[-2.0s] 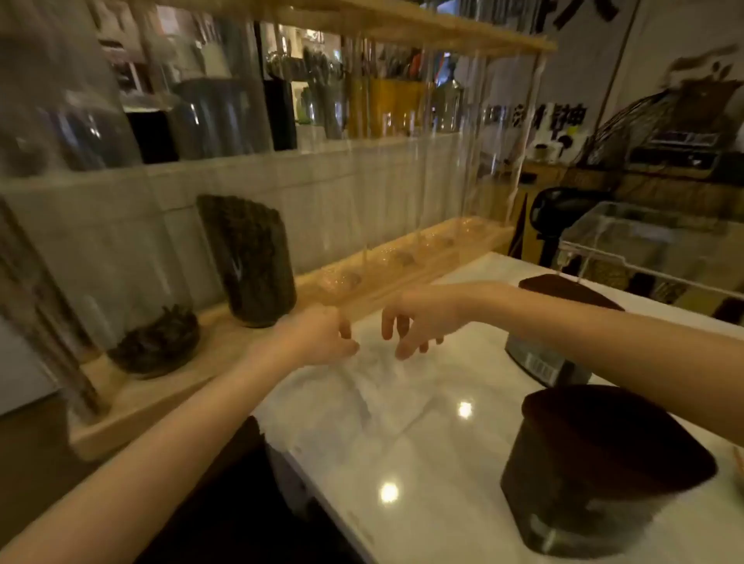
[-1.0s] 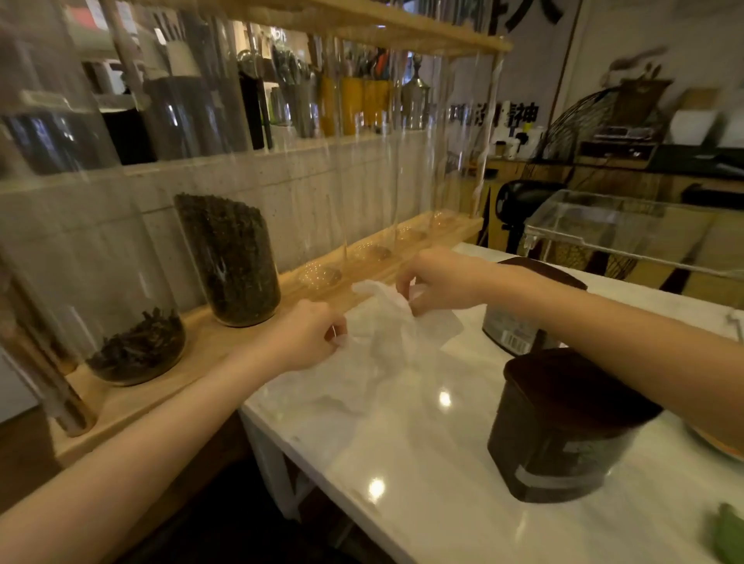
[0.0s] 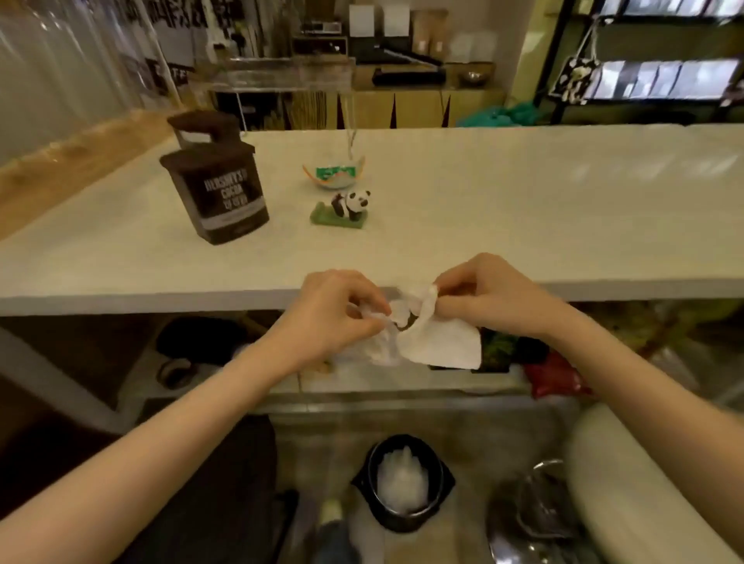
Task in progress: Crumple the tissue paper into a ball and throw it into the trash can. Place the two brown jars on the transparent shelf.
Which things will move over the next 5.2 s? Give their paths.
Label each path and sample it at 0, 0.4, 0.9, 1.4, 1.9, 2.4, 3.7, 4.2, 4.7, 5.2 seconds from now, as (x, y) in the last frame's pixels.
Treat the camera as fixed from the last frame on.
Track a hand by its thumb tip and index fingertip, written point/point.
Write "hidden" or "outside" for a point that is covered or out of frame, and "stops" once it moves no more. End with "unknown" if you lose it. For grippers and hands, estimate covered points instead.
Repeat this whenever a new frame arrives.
smaller white tissue: (381, 340) (384, 445) (395, 486) (393, 475) hidden hidden hidden hidden hidden hidden
larger white tissue: (439, 336) (444, 438) (425, 485) (410, 479) hidden hidden hidden hidden hidden hidden
brown Hershey's cocoa jar: (217, 192) (217, 192) (217, 192) (217, 192) (217, 192) (217, 192) (214, 182) (197, 134) outside outside
left hand: (390, 318)/(397, 308) (380, 425)/(390, 427) (394, 492)/(391, 482) (397, 487)/(397, 475) (392, 467)/(384, 461) (364, 378)/(353, 356) (212, 220)/(216, 176) (199, 164)/(202, 121) (178, 15)/outside (227, 19)/outside
right hand: (425, 304)/(417, 317) (445, 425)/(437, 422) (424, 494)/(427, 479) (410, 487)/(414, 472) (412, 458)/(412, 445) (418, 397)/(412, 376) (233, 193)/(224, 163) (229, 145)/(216, 127) outside outside

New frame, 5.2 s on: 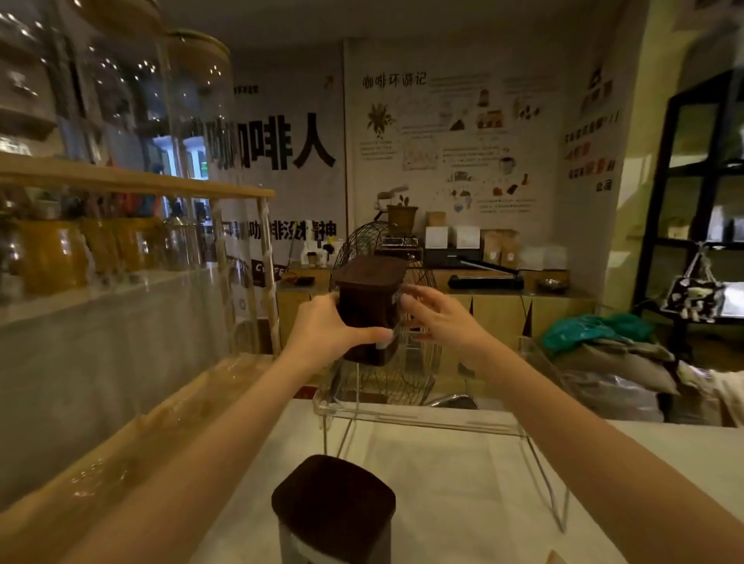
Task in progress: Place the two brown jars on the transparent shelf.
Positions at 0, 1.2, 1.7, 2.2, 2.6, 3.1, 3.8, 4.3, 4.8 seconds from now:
brown Hershey's cocoa jar: (371, 308) (366, 322) (355, 310) stops
brown cocoa jar with barcode label: (335, 517) (335, 517) (335, 517) (335, 517) outside (330, 563) (413, 325) (424, 333) (422, 333)
left hand: (393, 332)/(364, 297) (391, 338)/(357, 323) (362, 348)/(333, 309) (269, 516)/(275, 435) outside/(304, 483) outside/(325, 459) (419, 325)/(397, 295) (430, 332)/(406, 309) (430, 324)/(409, 315)
right hand: (399, 296)/(400, 286) (382, 351)/(381, 341) (403, 500)/(386, 410) outside/(361, 484) outside/(364, 494) (352, 546)/(366, 492) (425, 309)/(440, 274) (433, 322)/(448, 308) (439, 338)/(444, 318)

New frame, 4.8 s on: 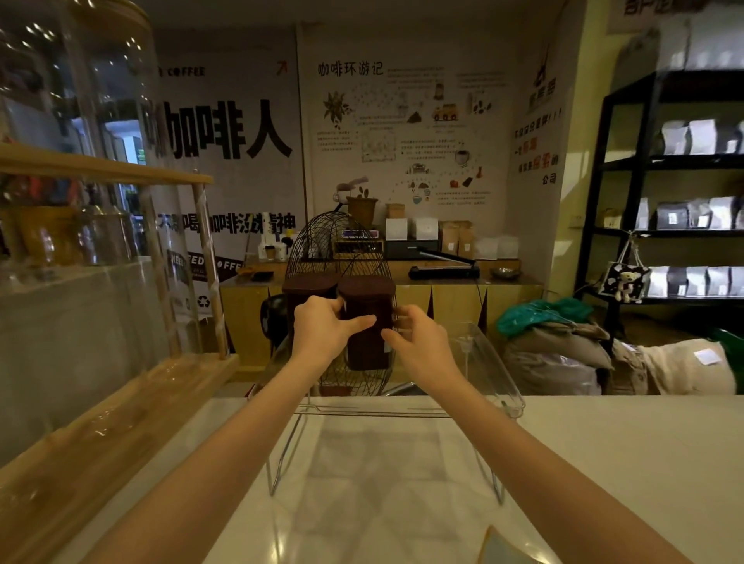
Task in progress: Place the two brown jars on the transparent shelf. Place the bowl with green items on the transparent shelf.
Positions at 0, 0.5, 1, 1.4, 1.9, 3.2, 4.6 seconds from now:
orange-rimmed bowl with green packets: (508, 549) (508, 549) (508, 549) (508, 549) outside (490, 373) (452, 332)
left hand: (374, 312)/(355, 304) (370, 309)/(351, 305) (371, 306)/(344, 304) (411, 355)/(381, 314) outside/(497, 554) (474, 393)/(479, 396) (443, 341)/(433, 339)
right hand: (385, 326)/(390, 306) (380, 338)/(383, 315) (381, 365)/(380, 339) (492, 532)/(463, 453) outside/(538, 562) (544, 367)/(521, 322) (477, 318)/(471, 309)

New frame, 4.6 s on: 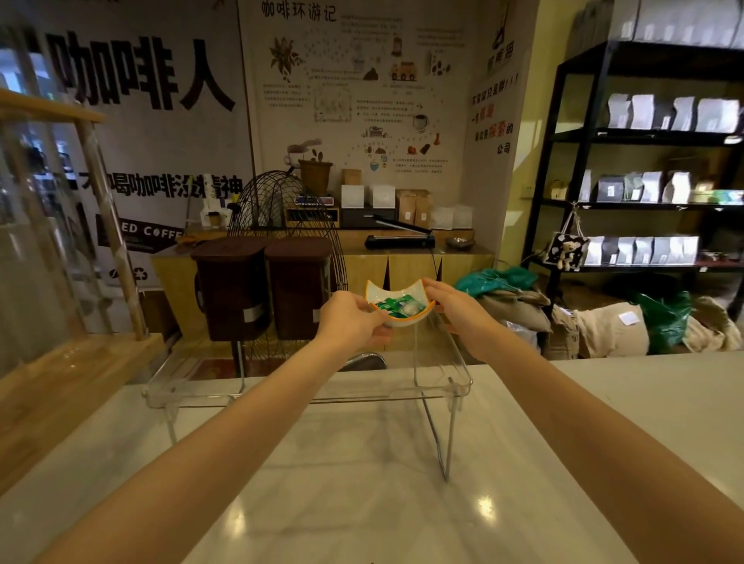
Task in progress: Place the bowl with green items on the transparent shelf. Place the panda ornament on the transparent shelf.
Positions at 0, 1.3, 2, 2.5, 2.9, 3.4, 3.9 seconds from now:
panda ornament on green base: hidden outside outside (471, 417) (420, 328) (411, 328) (409, 326)
left hand: (388, 314)/(378, 311) outside outside (462, 490)/(459, 423) (398, 358)/(401, 331) (391, 354)/(392, 336) (393, 346)/(389, 333)
right hand: (425, 287)/(420, 278) outside outside (498, 419)/(497, 410) (430, 314)/(428, 299) (415, 316)/(426, 298) (414, 312)/(427, 294)

